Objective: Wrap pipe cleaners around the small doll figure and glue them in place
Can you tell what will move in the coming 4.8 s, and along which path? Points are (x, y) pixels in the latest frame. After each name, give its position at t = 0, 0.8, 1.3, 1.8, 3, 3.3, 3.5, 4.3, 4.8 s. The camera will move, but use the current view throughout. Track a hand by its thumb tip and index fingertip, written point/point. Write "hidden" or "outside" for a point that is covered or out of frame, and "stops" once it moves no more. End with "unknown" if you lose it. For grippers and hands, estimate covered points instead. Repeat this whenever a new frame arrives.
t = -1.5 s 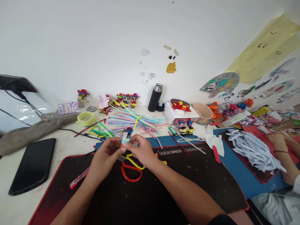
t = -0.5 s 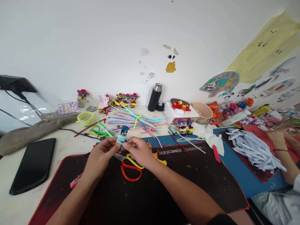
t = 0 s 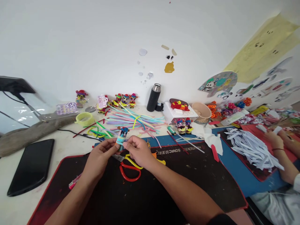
left hand: (122, 144)/(121, 140) (125, 145)/(121, 141) (123, 144)/(121, 141) (122, 145)/(119, 142) (121, 147)/(120, 142) (120, 148)/(121, 143) (120, 147)/(121, 142) (123, 147)/(127, 145) (123, 146)/(127, 147)

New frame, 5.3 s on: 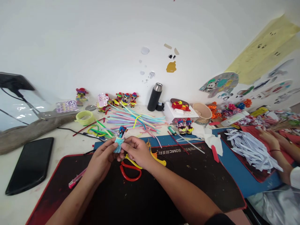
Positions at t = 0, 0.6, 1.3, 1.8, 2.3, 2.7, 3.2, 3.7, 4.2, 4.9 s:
small doll wrapped in light blue pipe cleaner: (120, 141) (118, 140) (119, 139) (122, 141) (122, 142) (125, 140) (125, 138) (125, 138) (121, 137) (120, 142)
left hand: (121, 143)/(121, 143) (119, 142)/(119, 143) (119, 142)/(119, 144) (123, 144)/(122, 149) (120, 145)/(124, 146) (122, 142)/(126, 143) (127, 149)/(122, 141) (124, 148)/(122, 140) (122, 142)/(117, 137) (123, 146)/(119, 139)
right hand: (121, 144)/(124, 145) (119, 144)/(123, 146) (121, 144)/(125, 147) (123, 145)/(129, 148) (123, 148)/(125, 145) (125, 144)/(127, 144) (124, 140)/(130, 143) (122, 142)/(129, 145) (123, 146)/(125, 151) (122, 146)/(123, 141)

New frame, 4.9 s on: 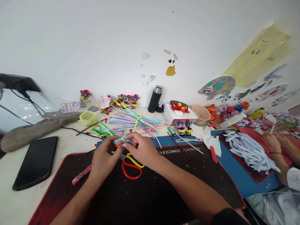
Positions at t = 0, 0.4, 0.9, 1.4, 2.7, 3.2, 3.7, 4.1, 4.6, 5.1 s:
small doll wrapped in light blue pipe cleaner: (122, 141) (121, 142) (123, 143) (123, 143) (123, 139) (122, 137) (115, 136) (117, 140) stops
yellow hot glue gun: (154, 153) (154, 153) (154, 153) (154, 153) (151, 155) (151, 141) (139, 137) (139, 140) stops
left hand: (125, 144)/(121, 138) (124, 145)/(122, 139) (124, 147)/(124, 139) (126, 148)/(125, 140) (124, 140)/(118, 137) (122, 139)/(117, 136) (120, 137)/(114, 135) (122, 140)/(116, 136) stops
right hand: (123, 145)/(124, 141) (124, 141)/(123, 140) (127, 139)/(126, 139) (127, 139)/(126, 138) (152, 161)/(151, 154) (148, 141)/(144, 148) (135, 137)/(128, 149) (133, 143)/(134, 151) (131, 145)/(135, 152) (131, 146)/(135, 152)

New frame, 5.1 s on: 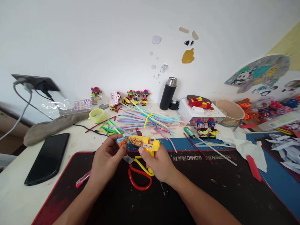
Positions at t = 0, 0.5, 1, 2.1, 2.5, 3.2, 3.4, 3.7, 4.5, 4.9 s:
small doll wrapped in light blue pipe cleaner: (123, 141) (123, 141) (124, 141) (125, 141) (124, 140) (125, 141) (125, 141) (124, 141) (126, 140) (123, 135)
yellow hot glue gun: (146, 144) (146, 145) (146, 145) (148, 143) (147, 144) (147, 144) (147, 144) (146, 144) (150, 141) (152, 154)
left hand: (129, 143)/(124, 136) (129, 143)/(124, 136) (130, 143)/(124, 137) (130, 143)/(125, 137) (130, 141)/(124, 136) (130, 143)/(126, 137) (130, 143)/(126, 137) (130, 143)/(125, 137) (130, 143)/(125, 137) (125, 138)/(120, 133)
right hand: (138, 149)/(143, 157) (138, 150)/(142, 156) (138, 149)/(141, 156) (139, 148)/(144, 155) (139, 149)/(143, 156) (139, 149)/(143, 156) (140, 149)/(144, 156) (140, 149)/(143, 156) (141, 146)/(146, 154) (145, 160)/(143, 159)

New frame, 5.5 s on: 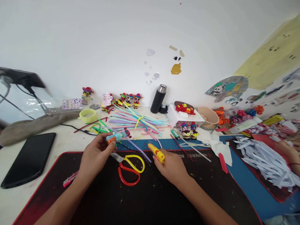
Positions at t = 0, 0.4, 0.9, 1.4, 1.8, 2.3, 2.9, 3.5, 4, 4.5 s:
small doll wrapped in light blue pipe cleaner: (118, 137) (119, 137) (120, 139) (119, 139) (120, 142) (122, 144) (123, 145) (124, 143) (126, 143) (128, 143)
yellow hot glue gun: (157, 153) (154, 159) (144, 152) stops
left hand: (118, 139)/(113, 135) (120, 140)/(115, 136) (120, 140)/(115, 137) (118, 141)/(115, 136) (121, 145)/(119, 138) (122, 148)/(122, 140) (123, 147)/(123, 140) (124, 147)/(123, 141) (125, 146)/(123, 142) (123, 142)/(124, 142)
right hand: (155, 157)/(158, 157) (150, 167)/(154, 161) (153, 157)/(153, 154) (122, 158)/(121, 158) (123, 151)/(123, 140) (122, 150)/(121, 138) (123, 153)/(122, 144) (124, 157)/(121, 145) (124, 159)/(121, 144) (126, 159)/(122, 145)

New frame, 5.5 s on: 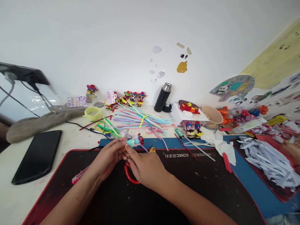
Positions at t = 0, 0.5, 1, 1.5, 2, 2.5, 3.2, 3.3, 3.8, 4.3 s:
left hand: (129, 142)/(128, 141) (130, 142)/(128, 140) (129, 140)/(126, 137) (129, 140)/(126, 137) (131, 146)/(128, 138) (130, 146)/(129, 139) (126, 146)/(127, 141) (126, 146)/(129, 141) (125, 149)/(134, 145) (125, 149)/(135, 144)
right hand: (129, 161)/(125, 145) (129, 162)/(125, 146) (129, 167)/(123, 155) (131, 164)/(124, 161) (133, 155)/(127, 146) (132, 157)/(128, 144) (133, 149)/(129, 146) (134, 145)/(130, 146) (135, 139)/(135, 146) (136, 138)/(137, 146)

